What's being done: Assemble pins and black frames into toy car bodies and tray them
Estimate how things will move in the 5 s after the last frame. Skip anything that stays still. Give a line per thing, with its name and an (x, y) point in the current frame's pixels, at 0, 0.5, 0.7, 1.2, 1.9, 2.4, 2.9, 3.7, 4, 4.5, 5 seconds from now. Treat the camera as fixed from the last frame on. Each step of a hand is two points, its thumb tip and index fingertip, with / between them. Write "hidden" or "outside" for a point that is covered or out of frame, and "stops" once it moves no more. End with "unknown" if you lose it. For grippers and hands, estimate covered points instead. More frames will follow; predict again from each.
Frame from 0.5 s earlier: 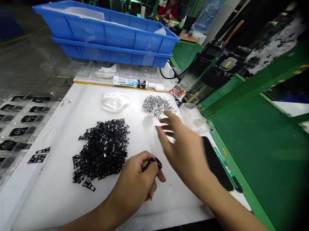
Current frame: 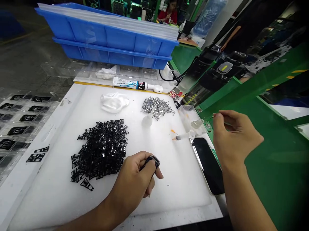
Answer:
dark toy car body: (151, 162) (150, 161) (150, 162) (148, 160) (150, 164) (149, 167) (157, 161) stops
thin metal rod: (214, 115) (175, 145) (171, 145) (173, 148) (222, 115) hidden hidden hidden hidden hidden hidden
clear syringe with orange tip: (185, 135) (185, 135) (185, 135) (185, 135) (185, 135) (217, 134) (194, 140) (185, 144) (187, 145) (189, 146) (210, 136)
left hand: (157, 159)/(161, 174) (156, 156)/(159, 171) (155, 156)/(159, 170) (154, 155)/(158, 169) (154, 157)/(154, 171) (153, 155)/(157, 166) (152, 151)/(155, 140) stops
right hand: (215, 114)/(216, 110) (187, 140)/(195, 130) (182, 136)/(185, 129) (185, 140)/(188, 135) (232, 115)/(230, 109) (202, 129)/(200, 128) (201, 123)/(191, 131) (195, 125)/(187, 136) (195, 125)/(188, 137) (197, 128)/(191, 138) (221, 120)/(201, 125)

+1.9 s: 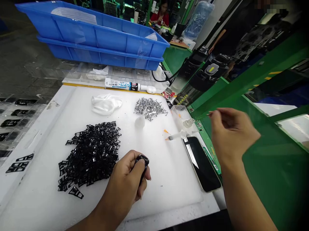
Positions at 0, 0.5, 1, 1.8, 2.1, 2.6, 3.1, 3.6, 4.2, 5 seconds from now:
dark toy car body: (142, 166) (142, 169) (149, 163) (149, 163) (149, 163) (149, 163) (149, 162) (151, 165) (149, 163) (149, 163)
clear syringe with orange tip: (178, 135) (205, 133) (186, 140) (178, 144) (180, 145) (183, 146) (201, 135) (192, 151) (189, 154) (188, 154)
left hand: (147, 158)/(147, 172) (146, 156)/(149, 167) (144, 153)/(148, 141) (144, 154)/(150, 143) (144, 153)/(149, 142) (144, 153)/(148, 143) (143, 152)/(148, 142) (147, 155)/(152, 144) (145, 154)/(150, 143) (145, 153)/(149, 142)
right hand: (219, 114)/(218, 109) (192, 129)/(190, 128) (190, 123)/(181, 131) (184, 125)/(176, 137) (184, 126)/(178, 138) (187, 128)/(181, 139) (208, 120)/(191, 125) (194, 133)/(184, 134) (188, 136)/(182, 142) (197, 135)/(185, 144)

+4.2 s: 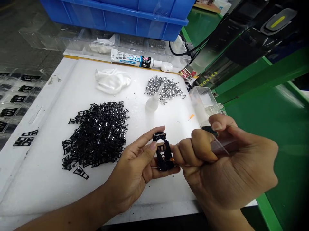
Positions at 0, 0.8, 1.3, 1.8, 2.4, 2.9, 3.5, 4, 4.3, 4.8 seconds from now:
dark toy car body: (163, 151) (162, 151) (160, 148) (182, 193) (193, 227) (177, 201) (172, 171) (170, 170) stops
clear syringe with orange tip: (217, 146) (217, 145) (209, 130) stops
small black plastic frame: hidden hidden hidden hidden (127, 123) (184, 142) (207, 175) (176, 166) (171, 168) (170, 168)
left hand: (158, 141)/(164, 128) (157, 140)/(163, 127) (157, 139)/(161, 125) (187, 181)/(205, 176) outside/(230, 228) (188, 187)/(205, 183) (171, 158)/(183, 147) (171, 157)/(183, 145) stops
right hand: (227, 122)/(217, 129) (249, 120)/(227, 133) (276, 158)/(237, 185) (202, 125)/(201, 107) (133, 125)/(132, 129) (188, 153)/(187, 145) (217, 180)/(219, 170) (183, 170)/(182, 169) (179, 168)/(177, 168) (180, 170)/(177, 169)

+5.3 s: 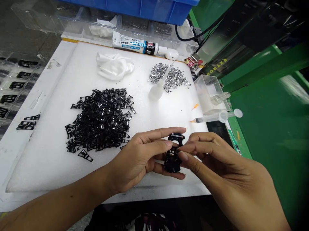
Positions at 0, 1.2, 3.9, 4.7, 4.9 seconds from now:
dark toy car body: (174, 153) (181, 145) hidden hidden hidden
dark toy car body: hidden hidden hidden (178, 149) (168, 138)
small black plastic frame: (175, 152) (180, 144) hidden hidden hidden
small silver pin: hidden hidden hidden (191, 73) (213, 80)
left hand: (175, 142)/(188, 130) (180, 147)/(189, 132) (37, 77)/(38, 75) (199, 145)/(176, 137) (180, 131)/(167, 116)
right hand: (183, 155)/(182, 152) (186, 151)/(190, 148) unknown

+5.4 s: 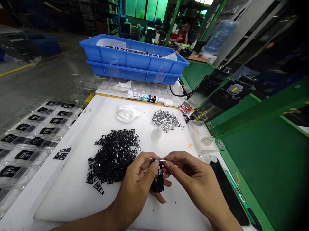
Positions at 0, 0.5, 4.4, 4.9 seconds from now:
left hand: (160, 160)/(161, 160) (160, 163)/(161, 163) (165, 177)/(165, 184) (161, 173)/(161, 179)

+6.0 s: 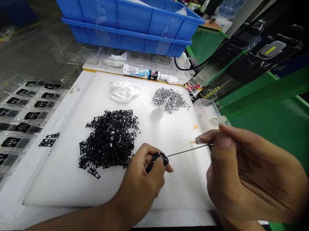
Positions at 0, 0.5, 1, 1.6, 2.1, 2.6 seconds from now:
dark toy car body: (157, 161) (156, 159) (158, 165) (158, 167) (170, 163) (172, 165)
thin metal rod: (193, 150) (235, 127) (266, 111) hidden hidden hidden
clear syringe with orange tip: (199, 141) (199, 141) (199, 141) (267, 147) (237, 143) (216, 146)
left hand: (163, 154)/(164, 162) (164, 153)/(162, 162) (163, 155)/(161, 164) (163, 152)/(165, 160) (165, 154)/(169, 139) (167, 155)/(170, 143)

